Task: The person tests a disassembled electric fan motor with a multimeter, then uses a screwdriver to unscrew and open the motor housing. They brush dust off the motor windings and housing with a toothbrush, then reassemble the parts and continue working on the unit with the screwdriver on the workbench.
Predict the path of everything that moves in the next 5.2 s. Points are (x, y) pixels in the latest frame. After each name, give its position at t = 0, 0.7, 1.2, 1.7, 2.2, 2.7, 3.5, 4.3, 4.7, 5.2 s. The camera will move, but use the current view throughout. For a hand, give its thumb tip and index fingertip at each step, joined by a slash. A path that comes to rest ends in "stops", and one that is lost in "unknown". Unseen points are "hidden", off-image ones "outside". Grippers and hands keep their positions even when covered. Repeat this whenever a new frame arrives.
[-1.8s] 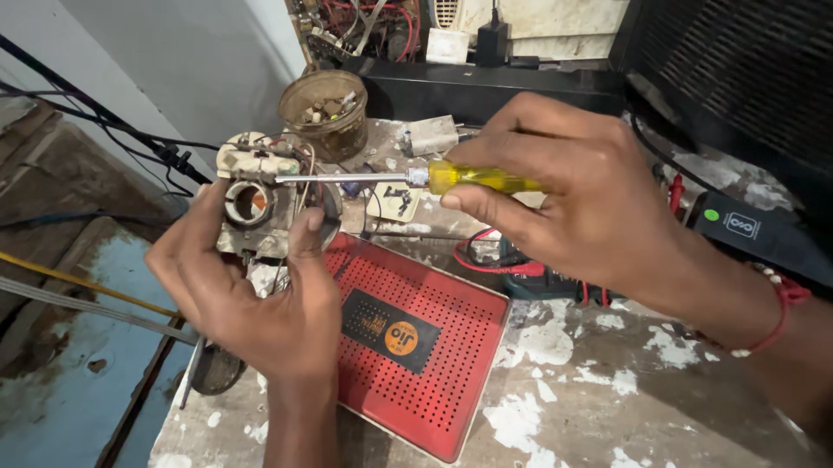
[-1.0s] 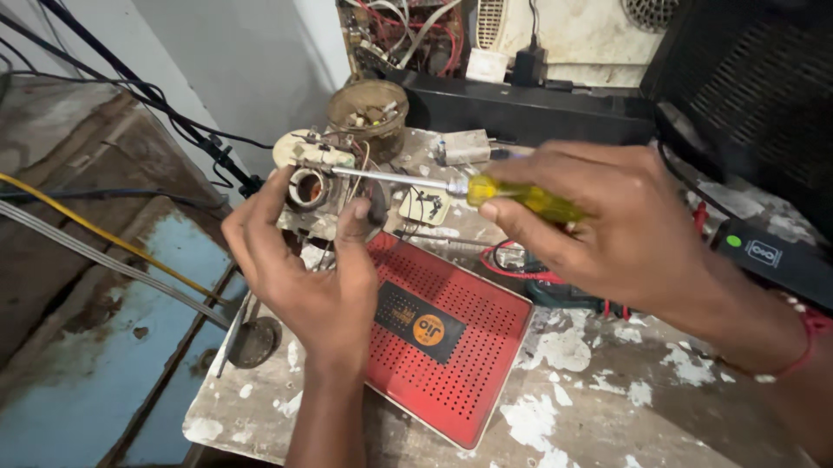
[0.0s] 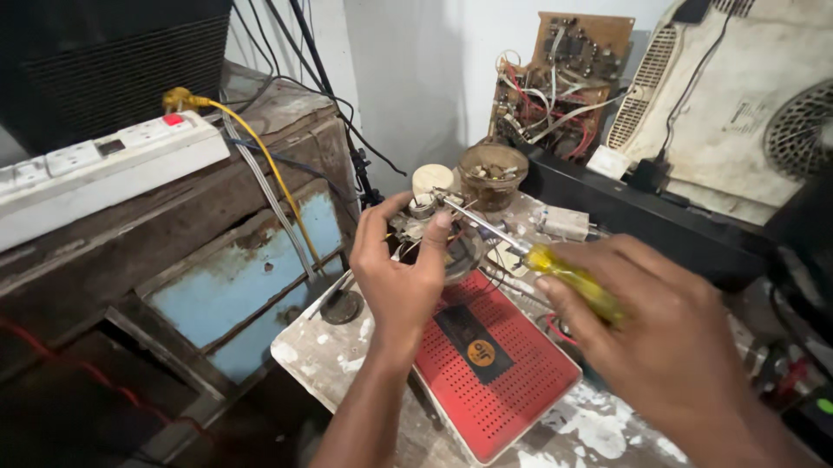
screwdriver with translucent yellow handle: (540, 257) (541, 264) (531, 260) (542, 259) (546, 253) (563, 249) (570, 238) (614, 238) (615, 234) (611, 229)
small metal fan motor with wires: (435, 237) (444, 235) (444, 234) (444, 235) (452, 237) (445, 231) (437, 250) (468, 308) (469, 302) (474, 296)
left hand: (442, 212)/(410, 196) (437, 216)/(412, 199) (443, 214)/(415, 198) (449, 216)/(419, 201) (452, 222)/(428, 199) (463, 239)/(421, 190) (426, 235)/(403, 196) (480, 284)/(483, 255) (479, 282)/(479, 250) (478, 259)/(480, 245)
right hand: (555, 289)/(560, 251) (552, 293)/(547, 249) (543, 267)/(530, 274) (546, 276)/(555, 255) (554, 258)/(546, 254) (577, 272)/(578, 251) (611, 261)/(660, 196) (681, 208)/(738, 150) (681, 217)/(746, 161) (663, 221)/(732, 161)

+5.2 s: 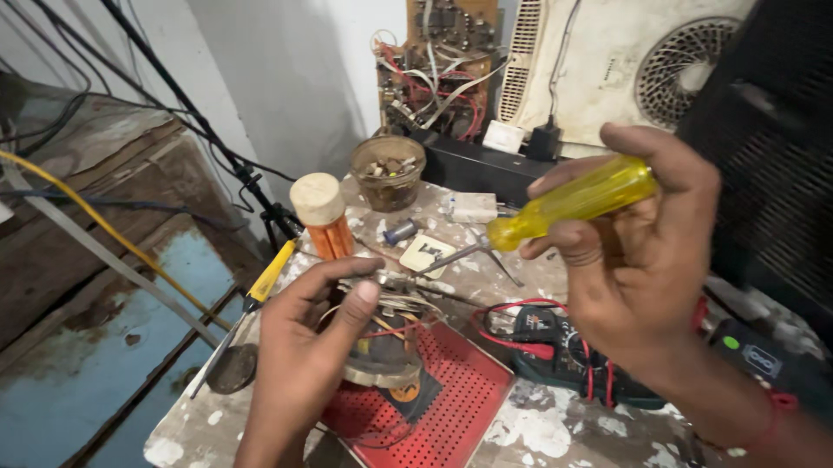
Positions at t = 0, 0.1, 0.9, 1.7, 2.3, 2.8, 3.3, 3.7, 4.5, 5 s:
screwdriver with translucent yellow handle: (505, 234) (494, 239) (488, 245) (486, 228) (485, 224) (499, 216) (505, 212) (503, 212) (508, 204) (512, 209)
small metal fan motor with wires: (377, 331) (380, 322) (397, 301) (405, 292) (405, 302) (386, 292) (388, 290) (391, 286) (397, 287) (398, 288)
left hand: (372, 287)/(374, 266) (367, 277)/(370, 265) (408, 271)/(388, 249) (426, 270)/(391, 239) (430, 293)/(411, 251) (403, 271)/(387, 243) (404, 270)/(388, 242) (408, 268)/(379, 238) (418, 269)/(389, 241) (415, 272)/(387, 244)
right hand: (559, 215)/(618, 131) (543, 224)/(591, 151) (489, 251)/(511, 179) (508, 225)/(546, 160) (520, 212)/(560, 153) (562, 207)/(618, 155) (572, 204)/(624, 153) (570, 204)/(621, 156) (566, 183)/(598, 157) (612, 171)/(606, 189)

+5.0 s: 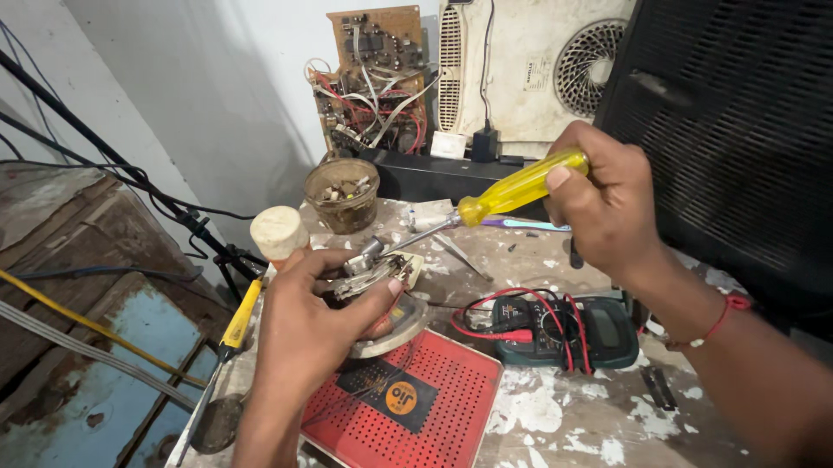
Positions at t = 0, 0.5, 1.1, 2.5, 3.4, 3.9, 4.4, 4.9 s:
screwdriver with translucent yellow handle: (472, 211) (458, 208) (465, 214) (470, 215) (503, 177) (484, 212) (490, 239) (496, 241)
small metal fan motor with wires: (379, 304) (371, 297) (373, 300) (375, 302) (369, 321) (359, 339) (350, 354) (356, 355)
left hand: (392, 286)/(360, 265) (385, 277)/(342, 258) (386, 282)/(341, 263) (390, 286)/(348, 262) (393, 316)/(367, 265) (358, 365)/(368, 297) (335, 386)/(365, 310) (339, 382)/(348, 301)
right hand: (552, 164)/(549, 180) (527, 181)/(532, 153) (516, 203)/(526, 174) (514, 213)/(535, 186) (548, 151)/(565, 157) (509, 207)/(525, 199) (509, 244)/(513, 215) (387, 363)/(376, 308)

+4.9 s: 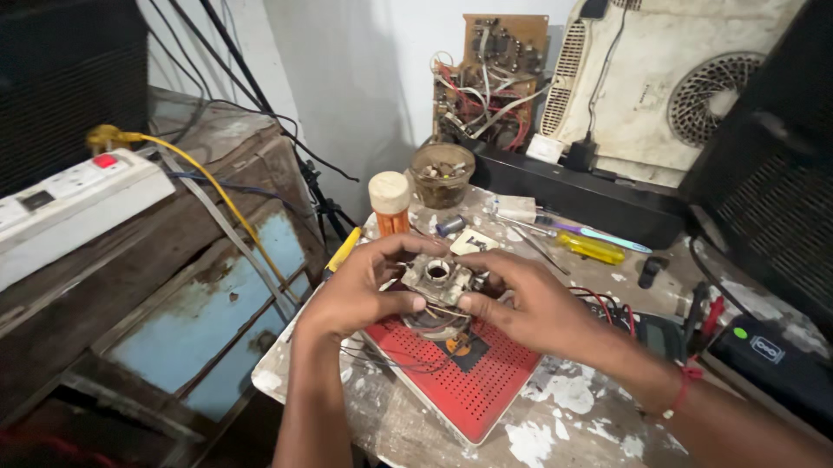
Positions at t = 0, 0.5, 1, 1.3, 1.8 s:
small metal fan motor with wires: (437, 294) (457, 304) (462, 310) (464, 309) (479, 279)
left hand: (421, 309)/(441, 252) (425, 287)/(429, 254) (465, 337)/(452, 261) (456, 333)/(431, 271) (454, 344)/(436, 270)
right hand: (460, 305)/(458, 265) (484, 284)/(484, 282) (487, 288)/(466, 259) (486, 345)/(463, 261) (478, 300)/(488, 236)

